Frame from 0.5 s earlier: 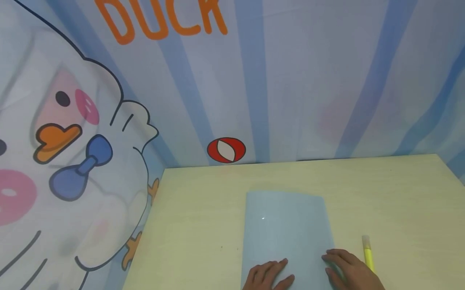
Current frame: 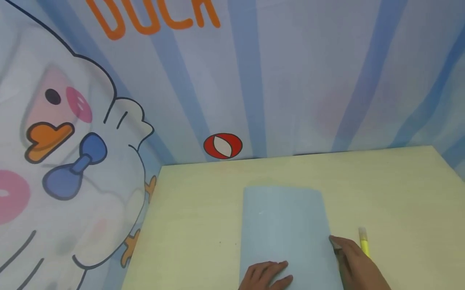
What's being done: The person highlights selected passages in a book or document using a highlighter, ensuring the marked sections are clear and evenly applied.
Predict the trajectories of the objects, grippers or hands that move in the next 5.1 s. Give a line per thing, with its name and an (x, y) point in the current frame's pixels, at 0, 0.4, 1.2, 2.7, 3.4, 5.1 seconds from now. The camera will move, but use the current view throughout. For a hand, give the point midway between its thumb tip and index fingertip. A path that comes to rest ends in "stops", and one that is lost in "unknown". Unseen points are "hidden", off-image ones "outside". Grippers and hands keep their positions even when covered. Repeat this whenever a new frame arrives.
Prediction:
light blue plastic folder: (286, 237) (287, 238) (289, 233) (277, 226) (269, 224) (244, 219)
left hand: (287, 280) (285, 282) (282, 276) (247, 264) (232, 265) (202, 266)
right hand: (325, 237) (327, 237) (315, 247) (312, 243) (312, 240) (312, 236)

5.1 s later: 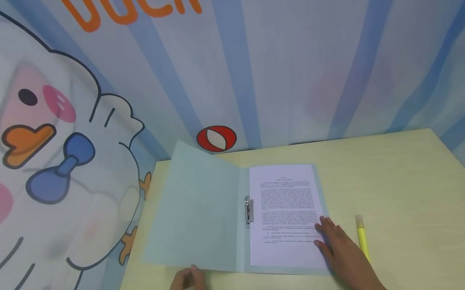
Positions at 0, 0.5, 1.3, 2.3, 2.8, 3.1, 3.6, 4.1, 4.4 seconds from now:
left hand: (200, 261) (193, 257) (195, 262) (197, 263) (198, 261) (197, 261) (195, 252) (197, 241) (199, 240)
right hand: (309, 226) (309, 227) (309, 227) (309, 227) (309, 227) (308, 227) (309, 227) (340, 220) (352, 226)

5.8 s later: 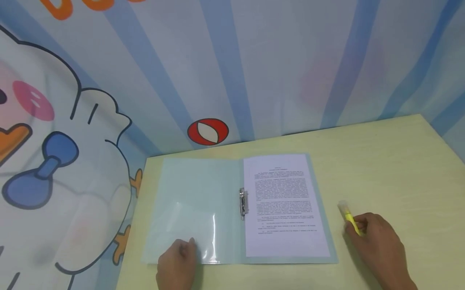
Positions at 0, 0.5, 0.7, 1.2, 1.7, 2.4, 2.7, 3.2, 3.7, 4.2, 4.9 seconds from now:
yellow highlighter: (354, 225) (344, 223) (343, 223) (338, 221) (329, 219) (319, 218) (309, 217) (301, 220) (294, 224) (291, 227) (285, 221)
clear highlighter cap: (344, 208) (329, 207) (327, 207) (320, 207) (311, 207) (300, 210) (293, 213) (283, 218) (276, 224) (275, 228) (265, 227)
left hand: (194, 237) (195, 229) (197, 227) (205, 220) (217, 212) (233, 211) (240, 211) (258, 213) (269, 218) (272, 223) (264, 220)
right hand: (342, 217) (330, 215) (329, 214) (323, 213) (316, 212) (307, 212) (301, 212) (294, 215) (287, 220) (283, 222) (287, 215)

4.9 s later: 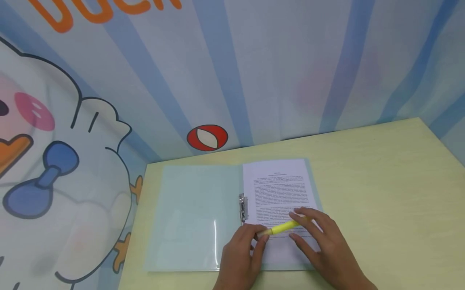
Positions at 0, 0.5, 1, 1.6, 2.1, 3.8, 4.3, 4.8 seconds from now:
yellow highlighter: (283, 227) (277, 212) (293, 219) (310, 232) (310, 232) (423, 223) (401, 223) (377, 226)
clear highlighter cap: (264, 234) (255, 226) (267, 232) (280, 242) (283, 245) (258, 260) (247, 268) (236, 276)
left hand: (264, 226) (256, 220) (264, 226) (277, 235) (281, 239) (260, 258) (247, 249) (239, 265)
right hand: (286, 220) (300, 212) (287, 218) (285, 224) (287, 229) (417, 196) (370, 204) (349, 208)

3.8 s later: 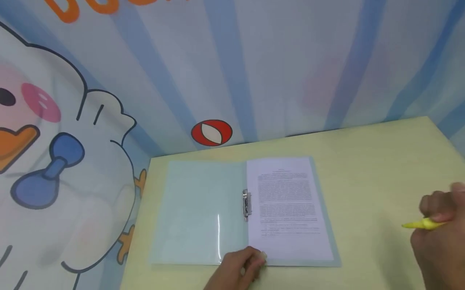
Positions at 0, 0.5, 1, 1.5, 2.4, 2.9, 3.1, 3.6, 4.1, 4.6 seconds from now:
yellow highlighter: (432, 223) (408, 223) (383, 225) (378, 225) (360, 218) (351, 213) (345, 208) (333, 192) (319, 184) (301, 178)
clear highlighter cap: (262, 256) (250, 264) (239, 271) (229, 278) (224, 281) stops
left hand: (264, 254) (250, 245) (242, 261) (235, 267) (227, 271) (229, 254) (231, 239) (236, 205) (246, 191) (253, 183)
right hand: (426, 196) (376, 203) (355, 206) (349, 208) (333, 207) (324, 203) (317, 200) (309, 186) (297, 180) (282, 176)

